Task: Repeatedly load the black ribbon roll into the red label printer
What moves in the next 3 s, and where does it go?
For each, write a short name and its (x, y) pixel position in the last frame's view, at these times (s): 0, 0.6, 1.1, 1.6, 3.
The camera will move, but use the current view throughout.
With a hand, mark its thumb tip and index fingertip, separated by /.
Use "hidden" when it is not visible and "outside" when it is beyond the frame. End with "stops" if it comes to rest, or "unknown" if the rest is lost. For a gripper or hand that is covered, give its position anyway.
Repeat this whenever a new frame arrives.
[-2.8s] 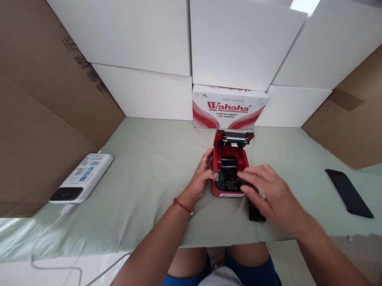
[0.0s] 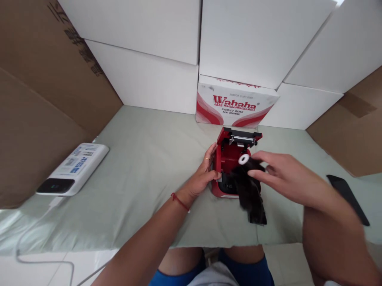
black ribbon roll: (249, 172) (281, 203) (282, 220) stops
black ribbon roll: (258, 213) (258, 213) (283, 197) (232, 176) (237, 176)
left hand: (221, 176)/(217, 143) (221, 175)/(218, 143) (221, 175)/(218, 144) (219, 176)/(219, 145) (233, 158)/(239, 157)
right hand: (249, 170)/(246, 166) (265, 175)/(260, 170) (284, 192)/(272, 185) (235, 163)/(230, 161) (246, 204)/(238, 187)

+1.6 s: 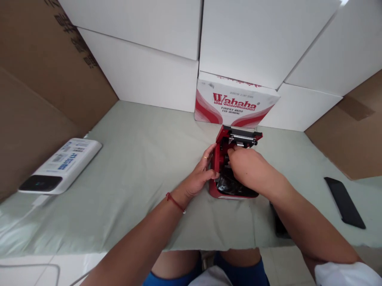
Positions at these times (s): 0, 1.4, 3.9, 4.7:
black ribbon roll: (279, 222) (279, 222) (279, 222) (284, 201)
black ribbon roll: (230, 176) (238, 176) (288, 185) (253, 206)
left hand: (217, 176)/(217, 144) (232, 158)/(238, 157) (219, 173)/(216, 139) (218, 173)/(221, 142)
right hand: (233, 162)/(229, 161) (244, 205)/(237, 188) (281, 178)/(276, 177) (282, 189)/(277, 185)

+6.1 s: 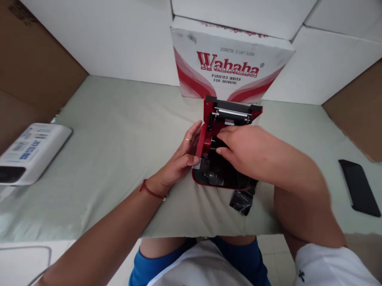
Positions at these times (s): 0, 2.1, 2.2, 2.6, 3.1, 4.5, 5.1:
black ribbon roll: (220, 153) (221, 153) (221, 153) (221, 155) (223, 154) (260, 207) (260, 207)
black ribbon roll: (244, 198) (244, 198) (244, 198) (244, 198) (244, 198) (245, 198) (208, 166)
left hand: (200, 160)/(204, 121) (200, 163)/(196, 115) (199, 163)/(199, 117) (199, 164)/(203, 122) (200, 161)/(203, 118) (200, 160)/(206, 123) (201, 158)/(208, 123)
right hand: (218, 147)/(219, 149) (241, 207)/(228, 197) unknown

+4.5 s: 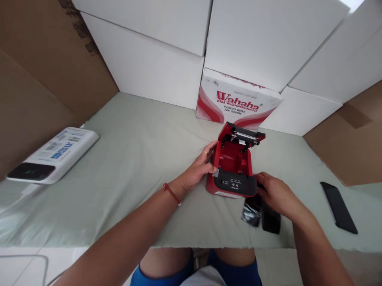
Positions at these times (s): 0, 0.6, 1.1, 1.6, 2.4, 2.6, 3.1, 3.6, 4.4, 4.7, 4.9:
black ribbon roll: (252, 207) (233, 174) (230, 166) (230, 167) (230, 165) (230, 165) (233, 171) (238, 179) (237, 188) (241, 174) (241, 174)
left hand: (215, 171)/(220, 141) (218, 170)/(221, 142) (219, 169)/(221, 141) (212, 149)/(211, 132) (228, 114)/(231, 112) (235, 122)/(240, 123) (231, 121)/(240, 126) (232, 130)/(241, 137) (220, 166)/(230, 170) (221, 169)/(230, 172) (222, 170)/(230, 173)
right hand: (259, 186)/(251, 182) (237, 162)/(234, 160) (230, 156)/(227, 156) (242, 197)/(236, 179) (247, 169)/(238, 172) (241, 171)/(232, 166) (252, 186)/(241, 185) (256, 202)/(241, 195) (255, 212)/(242, 202) (260, 192)/(249, 172) (253, 188)/(246, 170)

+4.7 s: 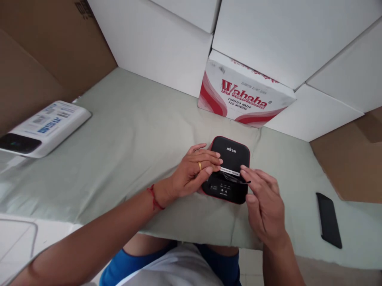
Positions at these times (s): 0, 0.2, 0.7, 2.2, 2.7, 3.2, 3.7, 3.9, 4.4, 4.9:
red and black label printer: (228, 170) (226, 173) (221, 167) stops
black ribbon roll: (264, 192) (264, 192) (264, 192) (264, 192) (264, 192) (261, 202) (250, 210) (263, 199) (228, 183) (226, 185)
black ribbon roll: (233, 178) (233, 178) (233, 178) (277, 190) (237, 213) stops
left hand: (211, 170)/(221, 174) (212, 171)/(221, 175) (212, 183)/(217, 139) (195, 158)/(197, 159) (195, 167)/(195, 168) (197, 164)/(198, 167) (197, 164)/(199, 167) (197, 164)/(199, 167) (195, 179)/(207, 177) (214, 208)/(225, 204)
right hand: (248, 200)/(240, 178) (242, 194)/(237, 175) (235, 185)/(244, 166) (310, 190)/(313, 179) (257, 216)/(251, 202) (267, 192)/(262, 184) (256, 204)/(246, 196) (267, 202)/(252, 186) (226, 167)/(225, 166) (260, 142)/(250, 140)

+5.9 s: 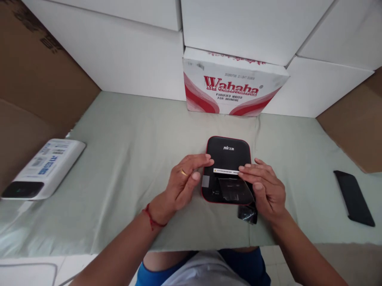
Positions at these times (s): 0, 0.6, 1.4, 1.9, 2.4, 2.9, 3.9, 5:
black ribbon roll: (234, 189) (229, 183) (237, 173) (259, 222) stops
black ribbon roll: (248, 212) (248, 212) (248, 212) (248, 212) (251, 202) (277, 236) (225, 183) (229, 178)
left hand: (198, 175)/(213, 161) (209, 185)/(204, 135) (194, 155)/(198, 151) (193, 170)/(193, 173) (193, 167)/(195, 170) (195, 169)/(198, 171) (232, 208)/(238, 195) (198, 184)/(216, 160)
right hand: (253, 183)/(237, 177) (228, 226)/(238, 177) (312, 158)/(302, 164) (293, 213)/(279, 204) (255, 173)/(248, 166) (285, 217)/(261, 201) (234, 170)/(229, 170) (259, 181)/(242, 174)

